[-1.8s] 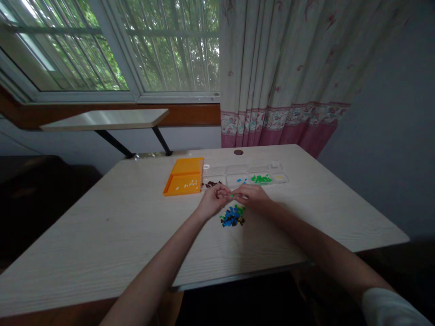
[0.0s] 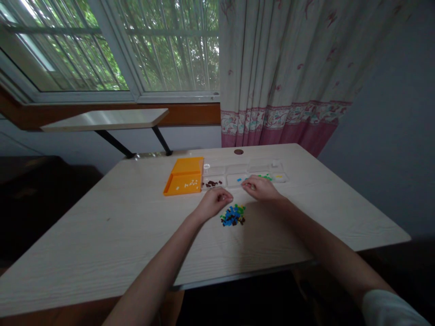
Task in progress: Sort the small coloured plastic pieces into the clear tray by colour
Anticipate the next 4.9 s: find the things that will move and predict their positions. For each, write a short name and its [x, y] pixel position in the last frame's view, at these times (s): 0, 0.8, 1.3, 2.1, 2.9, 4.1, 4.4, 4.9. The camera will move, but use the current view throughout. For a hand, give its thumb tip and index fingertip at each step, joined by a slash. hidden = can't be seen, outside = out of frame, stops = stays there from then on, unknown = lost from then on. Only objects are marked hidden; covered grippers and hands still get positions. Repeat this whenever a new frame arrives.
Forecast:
small white plastic piece: hidden [233, 191] [232, 191] [223, 186] hidden hidden hidden hidden
small green plastic piece: hidden hidden hidden hidden hidden [233, 194] [242, 180] [256, 172]
left hand: [231, 200]/[232, 199] [233, 194]/[231, 194] [233, 194]/[232, 195] [222, 186]/[222, 186] [186, 181]/[187, 182] [230, 197]/[231, 196] [223, 205]/[233, 208] [225, 202]/[230, 203]
right hand: [245, 186]/[242, 186] [236, 194]/[234, 194] [235, 194]/[235, 194] [238, 204]/[233, 206] [238, 204]/[236, 205] [234, 194]/[234, 194] [243, 183]/[241, 183] [258, 174]/[256, 173]

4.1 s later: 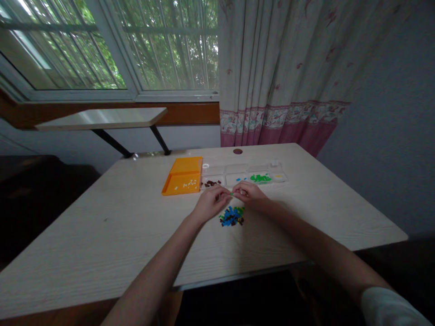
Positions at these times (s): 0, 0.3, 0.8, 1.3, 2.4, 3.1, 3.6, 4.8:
small green plastic piece: [232, 194] [241, 180] [255, 172] hidden hidden hidden hidden hidden
small blue plastic piece: hidden hidden hidden [230, 196] [244, 177] hidden hidden hidden
small white plastic piece: hidden hidden hidden hidden hidden [230, 194] [230, 191] [217, 182]
left hand: [229, 197]/[231, 196] [222, 205]/[232, 208] [224, 202]/[229, 202] [228, 197]/[230, 198] [225, 209]/[230, 210] [231, 194]/[228, 197] [231, 191]/[228, 194] [214, 182]/[214, 182]
right hand: [234, 194]/[233, 193] [242, 183]/[240, 183] [257, 174]/[255, 173] [251, 180]/[248, 179] [246, 181]/[243, 177] [239, 188]/[237, 185] [233, 193]/[232, 191] [246, 202]/[242, 203]

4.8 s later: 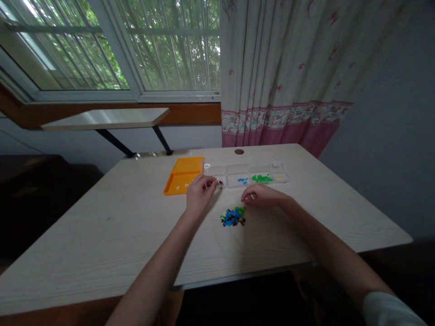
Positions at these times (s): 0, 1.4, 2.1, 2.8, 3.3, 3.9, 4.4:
small green plastic piece: hidden [236, 198] [246, 180] [261, 173] hidden hidden hidden
left hand: [216, 182]/[216, 182] [232, 200]/[234, 199] [226, 208]/[238, 208] [232, 207]/[236, 206] [233, 202]/[235, 203] [234, 196]/[231, 192] [236, 198]/[231, 191]
right hand: [247, 202]/[243, 203] [235, 201]/[236, 198] [247, 183]/[245, 182] [265, 174]/[263, 174] [247, 186]/[245, 186] [236, 195]/[235, 193] [236, 196]/[234, 193]

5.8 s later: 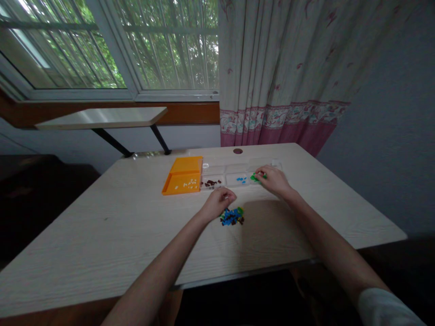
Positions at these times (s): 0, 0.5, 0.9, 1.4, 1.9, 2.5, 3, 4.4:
small yellow plastic piece: hidden [231, 190] [232, 190] [233, 190] [239, 186] [243, 182] [277, 172] hidden
left hand: [235, 197]/[235, 199] [231, 192]/[230, 191] [231, 191]/[229, 190] [233, 192]/[230, 190] [230, 194]/[234, 194] [231, 206]/[239, 207] [229, 204]/[232, 203] [228, 200]/[229, 201]
right hand: [257, 175]/[256, 174] [232, 196]/[230, 194] [231, 193]/[230, 193] [232, 194]/[232, 194] [240, 189]/[238, 189] [245, 184]/[243, 184] [281, 173]/[279, 173] [252, 176]/[248, 173]

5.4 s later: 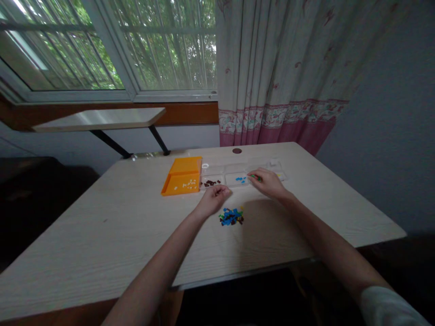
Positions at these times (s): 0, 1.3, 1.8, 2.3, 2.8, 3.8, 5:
small yellow plastic piece: [232, 192] [247, 178] [248, 177] [276, 172] hidden hidden hidden
small yellow plastic piece: hidden hidden hidden hidden [233, 195] [246, 175] hidden
left hand: [232, 191]/[229, 195] [236, 206]/[244, 206] [228, 202]/[233, 203] [227, 203]/[232, 203] [230, 197]/[230, 198] [226, 198]/[228, 199] [226, 198]/[227, 200]
right hand: [250, 178]/[247, 177] [249, 180]/[248, 180] [251, 180]/[249, 179] [280, 172]/[279, 173] [238, 195]/[235, 194] [248, 179]/[245, 178] [238, 209]/[233, 208]

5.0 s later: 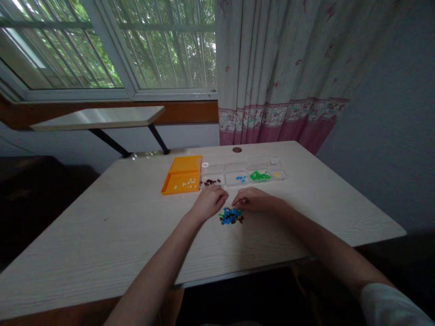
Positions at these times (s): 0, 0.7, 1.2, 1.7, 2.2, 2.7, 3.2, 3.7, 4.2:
small blue plastic piece: hidden [233, 201] [231, 195] [244, 176] [248, 174] hidden hidden hidden hidden
small blue plastic piece: hidden hidden hidden hidden hidden hidden [230, 191] [231, 191] [247, 174]
left hand: [226, 197]/[227, 199] [228, 197]/[229, 199] [232, 197]/[231, 197] [225, 207]/[226, 208] [224, 207]/[225, 209] [224, 208]/[227, 210] [231, 193]/[229, 191] [233, 193]/[231, 191] [228, 199]/[230, 199]
right hand: [238, 208]/[233, 207] [236, 202]/[233, 201] [235, 198]/[233, 194] [247, 179]/[245, 176] [250, 176]/[249, 173] [246, 179]/[243, 177] [233, 196]/[232, 192] [235, 193]/[233, 191] [249, 177]/[247, 174]

